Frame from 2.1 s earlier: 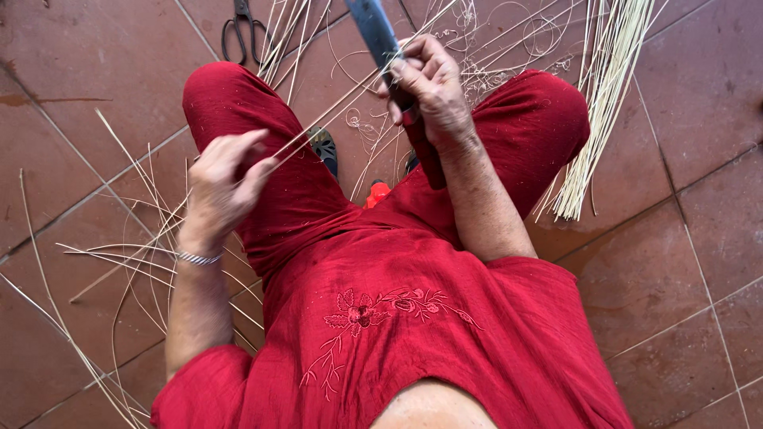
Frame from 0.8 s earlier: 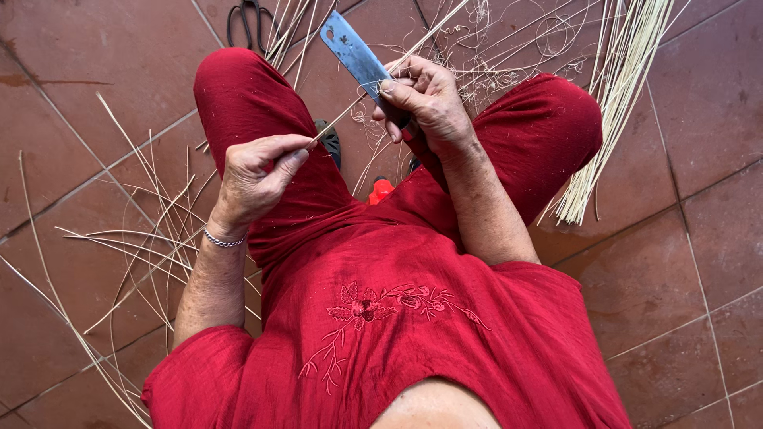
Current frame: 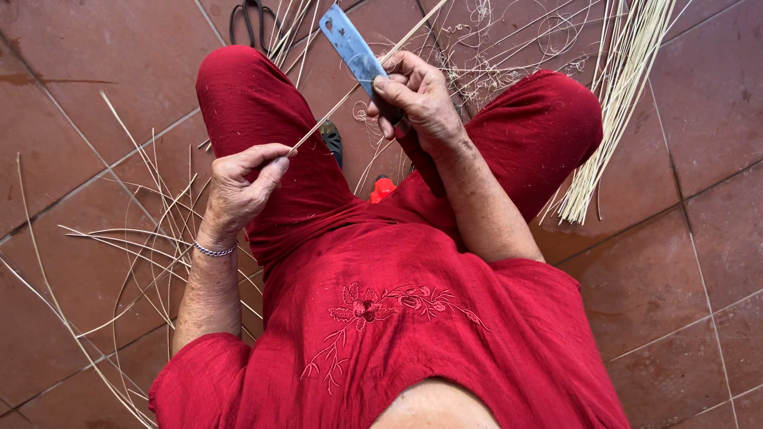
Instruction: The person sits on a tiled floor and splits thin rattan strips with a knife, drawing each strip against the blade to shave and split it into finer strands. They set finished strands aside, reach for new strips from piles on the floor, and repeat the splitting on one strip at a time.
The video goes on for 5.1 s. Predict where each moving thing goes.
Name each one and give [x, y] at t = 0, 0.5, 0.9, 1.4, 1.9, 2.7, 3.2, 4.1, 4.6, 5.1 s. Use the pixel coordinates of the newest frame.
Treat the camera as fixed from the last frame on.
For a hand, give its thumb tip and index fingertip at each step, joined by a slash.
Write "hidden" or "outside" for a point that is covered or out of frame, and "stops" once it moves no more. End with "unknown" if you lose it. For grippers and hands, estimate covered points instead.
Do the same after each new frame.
knife with wooden handle: [387, 102] [364, 129] [386, 109] [396, 103] [414, 84] [402, 89] [389, 111] [420, 83] [443, 75] [466, 65]
thin rattan strip: [348, 97] [368, 76] [354, 108] [355, 108] [348, 107] [370, 79] [359, 105] [366, 103] [359, 108] [340, 106]
left hand: [286, 160]/[292, 149] [332, 135]/[334, 128] [318, 153]/[315, 146] [296, 176]/[298, 170] [250, 199]/[254, 195] [343, 110]/[348, 105] [339, 129]/[349, 123] [304, 166]/[313, 158] [258, 195]/[268, 184] [195, 205]/[202, 195]
right hand: [377, 82]/[372, 72] [356, 110]/[355, 102] [378, 90]/[380, 83] [395, 74]/[396, 67] [417, 56]/[418, 51] [396, 70]/[393, 55] [383, 89]/[382, 77] [419, 66]/[421, 57] [440, 53]/[442, 47] [472, 35]/[474, 28]

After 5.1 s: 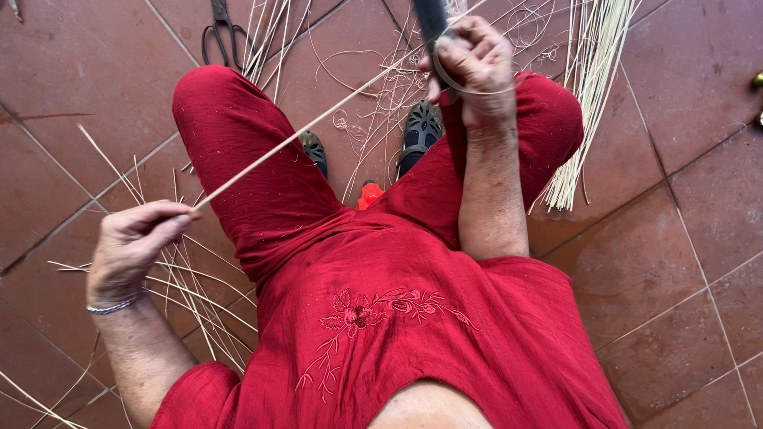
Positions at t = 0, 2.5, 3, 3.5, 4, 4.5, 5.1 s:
knife with wooden handle: [444, 72] [390, 119] [343, 70] [325, 97] [265, 96] [286, 102] outside
thin rattan strip: hidden hidden [253, 102] [271, 128] [218, 98] [252, 113] [356, 12]
left hand: [183, 222]/[190, 212] outside [216, 172]/[218, 158] [227, 151]/[238, 136] [211, 186]/[240, 201] [251, 175]/[252, 168] [285, 140]/[286, 137]
right hand: [447, 42]/[448, 35] [377, 92]/[367, 74] [330, 51]/[292, 11] [318, 106]/[281, 45] [232, 86]/[202, 55] [261, 78]/[218, 41] outside

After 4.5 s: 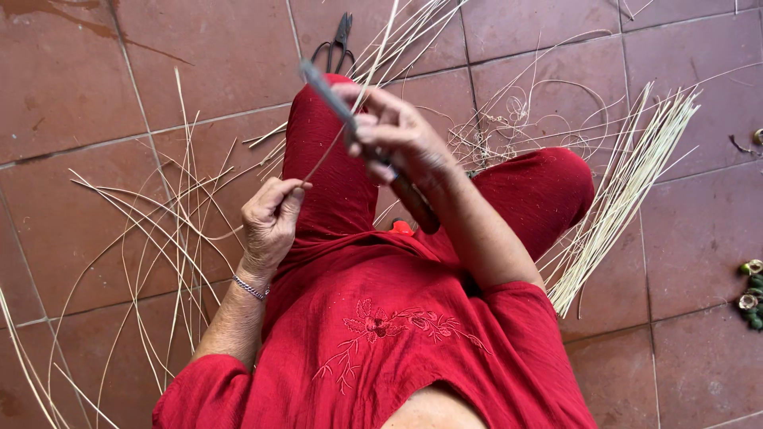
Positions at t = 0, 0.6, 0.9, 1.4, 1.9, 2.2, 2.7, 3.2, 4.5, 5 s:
knife with wooden handle: [370, 149] [592, 96] [482, 150] [433, 202] [444, 191] [428, 197] [439, 190] [438, 182] [444, 187] [411, 203]
thin rattan strip: [334, 143] [448, 108] [435, 115] [447, 146] [449, 145] [442, 160] [406, 177] [395, 176] [392, 183] [413, 170]
left hand: [302, 187]/[305, 182] [342, 172]/[343, 170] [377, 148]/[378, 150] [395, 168]/[399, 165] [387, 177]/[393, 177] [392, 182]/[401, 177] [365, 197]/[374, 190] [349, 206]/[357, 192] [325, 218]/[335, 208] [376, 197]/[384, 189]
right hand: [364, 126]/[340, 84] [656, 8]/[633, 22] [487, 119]/[486, 103] [433, 184]/[426, 159] [443, 174]/[440, 153] [423, 184]/[422, 168] [441, 174]/[443, 161] [435, 170]/[442, 160] [441, 169]/[447, 162] [404, 189]/[408, 176]

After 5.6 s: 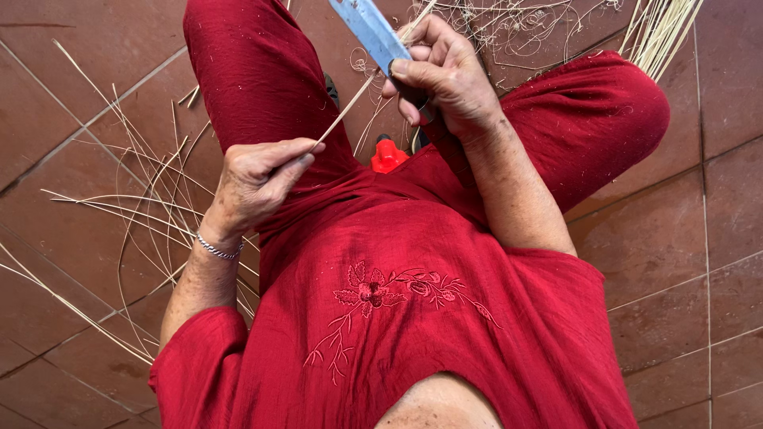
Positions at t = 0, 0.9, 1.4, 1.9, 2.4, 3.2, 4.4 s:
knife with wooden handle: [408, 83] [439, 55] [384, 90] [417, 71] [452, 49] [408, 67] [462, 43]
thin rattan strip: [359, 94] [324, 89] [379, 42] [359, 81] [345, 83] [359, 75] [349, 101]
left hand: [306, 158]/[315, 142] [216, 185]/[222, 164] [339, 100]/[347, 85] [304, 149]/[312, 131] [253, 170]/[260, 152] [320, 127]/[327, 114] [283, 148]/[289, 126]
right hand: [400, 58]/[405, 42] [430, 20]/outside [370, 72]/[375, 49] [409, 41]/[418, 21] [448, 12]/outside [396, 42]/[404, 26] outside

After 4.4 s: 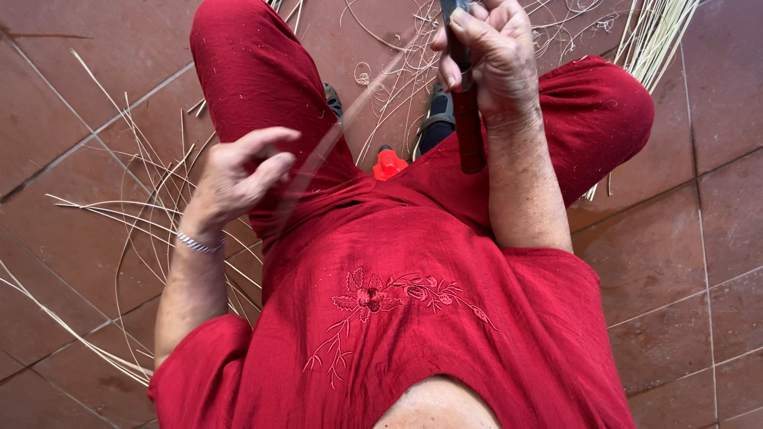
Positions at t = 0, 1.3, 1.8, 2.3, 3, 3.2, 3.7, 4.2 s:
knife with wooden handle: [459, 60] [404, 81] [535, 68] [399, 92] [412, 91] [415, 89] [432, 81] [446, 77]
thin rattan strip: [352, 113] [352, 74] [341, 68] [352, 96] [367, 99] [365, 102] stops
left hand: [288, 158]/[294, 136] [340, 107]/[347, 92] [316, 121]/[325, 110] [324, 134]/[332, 119] [328, 142]/[335, 128] [316, 154]/[325, 140] [288, 178]/[294, 165] [271, 191]/[277, 177]
right hand: [460, 16]/outside [403, 72]/[398, 19] outside [389, 76]/[382, 55] [404, 71]/[402, 60] [409, 69]/[407, 58] [428, 57]/[428, 46] [443, 52]/[444, 37]

